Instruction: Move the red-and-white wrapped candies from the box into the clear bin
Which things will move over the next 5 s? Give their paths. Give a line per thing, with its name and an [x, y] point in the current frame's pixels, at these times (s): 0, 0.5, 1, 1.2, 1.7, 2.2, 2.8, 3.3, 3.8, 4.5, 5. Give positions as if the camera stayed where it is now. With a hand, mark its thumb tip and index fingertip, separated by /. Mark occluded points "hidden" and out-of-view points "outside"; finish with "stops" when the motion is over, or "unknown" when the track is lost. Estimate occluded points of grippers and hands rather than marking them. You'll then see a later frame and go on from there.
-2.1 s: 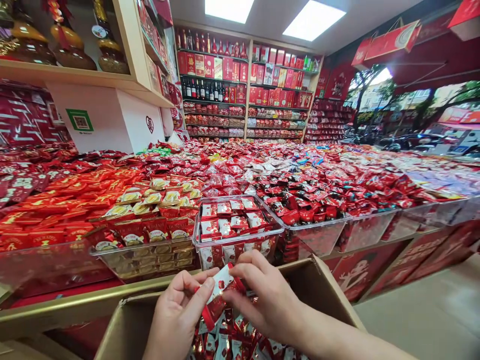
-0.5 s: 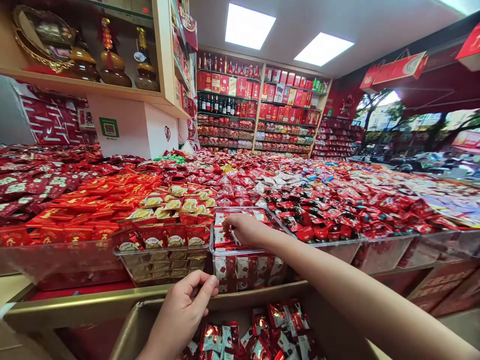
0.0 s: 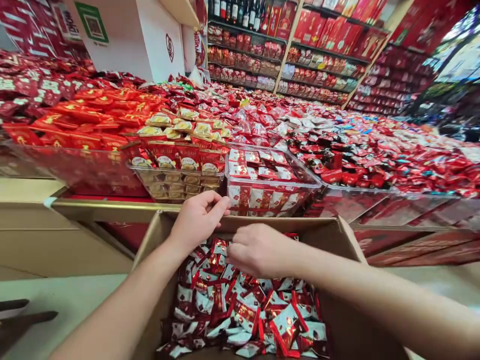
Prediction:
red-and-white wrapped candy: hidden [240, 257] [249, 225] [243, 213] [272, 153] [251, 165] [262, 164] hidden hidden hidden hidden
left hand: [231, 199]/[231, 207] [236, 203]/[235, 206] [259, 228]/[266, 232] [247, 208]/[259, 201] [227, 196]/[228, 193] [229, 202]/[231, 199] [231, 202]/[232, 200] [234, 205]/[235, 200] [238, 206]/[239, 202] [261, 232]/[261, 218] [259, 213]/[262, 214]
right hand: [232, 254]/[240, 252] [240, 265]/[238, 260] [256, 217]/[252, 212] [246, 241]/[244, 222] [268, 154]/[270, 153] [258, 175]/[257, 170] [271, 171]/[263, 166] [260, 257]/[253, 263] [246, 268]/[245, 260] [265, 210]/[266, 213] [256, 212]/[256, 208]

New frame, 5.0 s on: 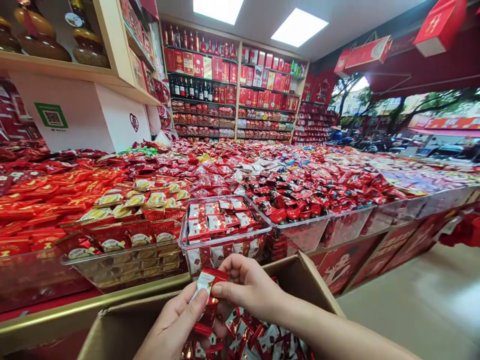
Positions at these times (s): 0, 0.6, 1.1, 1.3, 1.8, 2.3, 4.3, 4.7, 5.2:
red-and-white wrapped candy: [208, 296] [200, 287] [239, 206] [247, 204] [247, 213] [242, 217] hidden hidden hidden
red-and-white wrapped candy: hidden hidden hidden hidden hidden hidden hidden [215, 332] [215, 293]
left hand: [215, 290]/[225, 285] [196, 279]/[210, 275] [198, 279]/[210, 284] [200, 281]/[209, 287] [211, 288]/[217, 298] [217, 295]/[221, 301] [210, 335]/[217, 324] [218, 337]/[222, 333] [216, 310]/[224, 286]
right hand: [213, 289]/[219, 279] [215, 313]/[218, 311] [252, 207]/[251, 210] [252, 205]/[252, 207] [260, 216]/[254, 218] [238, 225]/[246, 217] unknown

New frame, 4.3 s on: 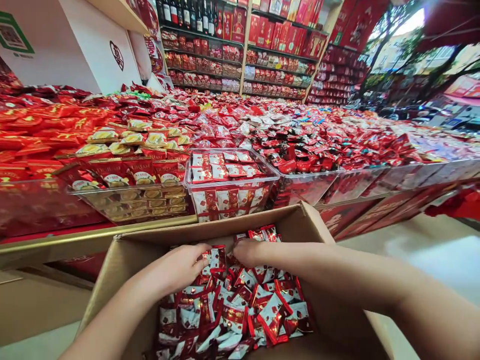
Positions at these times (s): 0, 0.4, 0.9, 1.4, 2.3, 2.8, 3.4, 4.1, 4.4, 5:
red-and-white wrapped candy: hidden [216, 257] [217, 225] [221, 223] [210, 158] [202, 173] [199, 172] [196, 158] [166, 201] [196, 166]
left hand: [211, 259]/[217, 253] [218, 259]/[222, 258] [217, 237]/[224, 221] [217, 229]/[205, 203] [218, 232]/[222, 227] [218, 234]/[222, 231] [221, 241]/[226, 240] [190, 217]/[182, 202] [189, 213]/[155, 182] [176, 205]/[165, 188]

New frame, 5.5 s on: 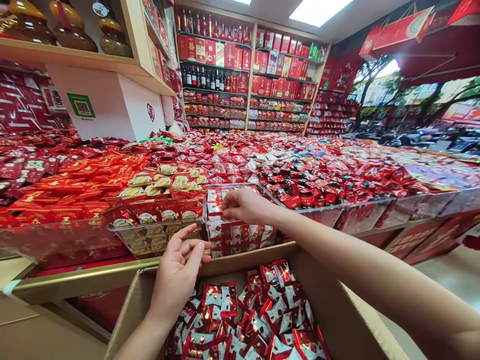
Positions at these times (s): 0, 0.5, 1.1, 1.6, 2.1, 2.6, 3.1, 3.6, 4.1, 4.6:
red-and-white wrapped candy: hidden hidden hidden [224, 279] [233, 268] [237, 271] [261, 209] [240, 206] [244, 208] [247, 206]
left hand: [204, 241]/[196, 226] [206, 242]/[198, 226] [208, 243]/[202, 228] [213, 251]/[219, 253] [220, 249]/[225, 246] [237, 266]/[221, 233] [228, 260]/[222, 238] [221, 255]/[218, 238] [222, 257]/[219, 240] [225, 257]/[222, 241]
right hand: [226, 212]/[223, 211] [228, 213]/[227, 215] [233, 317]/[227, 299] [229, 282]/[226, 276] [250, 279]/[233, 267] [244, 266]/[243, 265] [266, 208]/[265, 204] [246, 204]/[243, 202] [247, 213]/[246, 217] [248, 212]/[256, 220]

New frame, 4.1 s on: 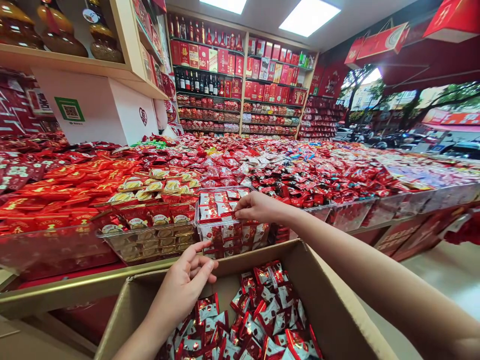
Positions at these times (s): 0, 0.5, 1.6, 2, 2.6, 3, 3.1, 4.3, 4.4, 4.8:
red-and-white wrapped candy: hidden hidden [245, 291] [262, 247] [263, 202] [256, 207] [256, 207] hidden hidden hidden
left hand: [214, 260]/[211, 244] [217, 260]/[215, 244] [245, 295]/[249, 288] [240, 277]/[246, 275] [232, 277]/[237, 270] [233, 280]/[238, 272] [234, 281]/[238, 273] [240, 293]/[243, 282] [242, 295]/[244, 285] [246, 300]/[247, 278]
right hand: [239, 216]/[238, 219] [240, 215]/[248, 222] [255, 286]/[252, 286] [273, 238]/[267, 237] [262, 194]/[255, 199] [257, 203]/[249, 206] [256, 204]/[248, 206] [277, 259]/[268, 264] [293, 296]/[284, 305] [266, 302]/[267, 296]

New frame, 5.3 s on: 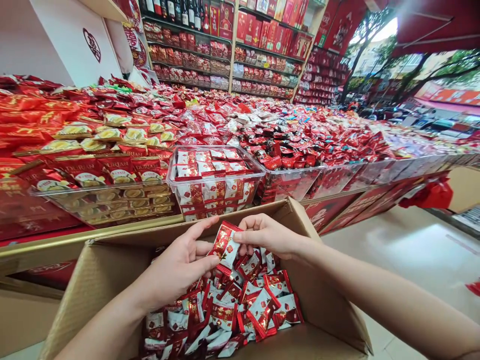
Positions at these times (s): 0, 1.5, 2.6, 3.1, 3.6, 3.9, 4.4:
red-and-white wrapped candy: [227, 247] [253, 154] [248, 145] hidden hidden hidden hidden
left hand: [223, 256]/[221, 220] [235, 163]/[234, 166] [238, 166]/[232, 176] unknown
right hand: [235, 239]/[240, 242] [262, 150]/[261, 143] [256, 167]/[250, 167] [243, 263]/[245, 271] [234, 274]/[231, 271] [216, 243]/[221, 241] [215, 227]/[214, 227]

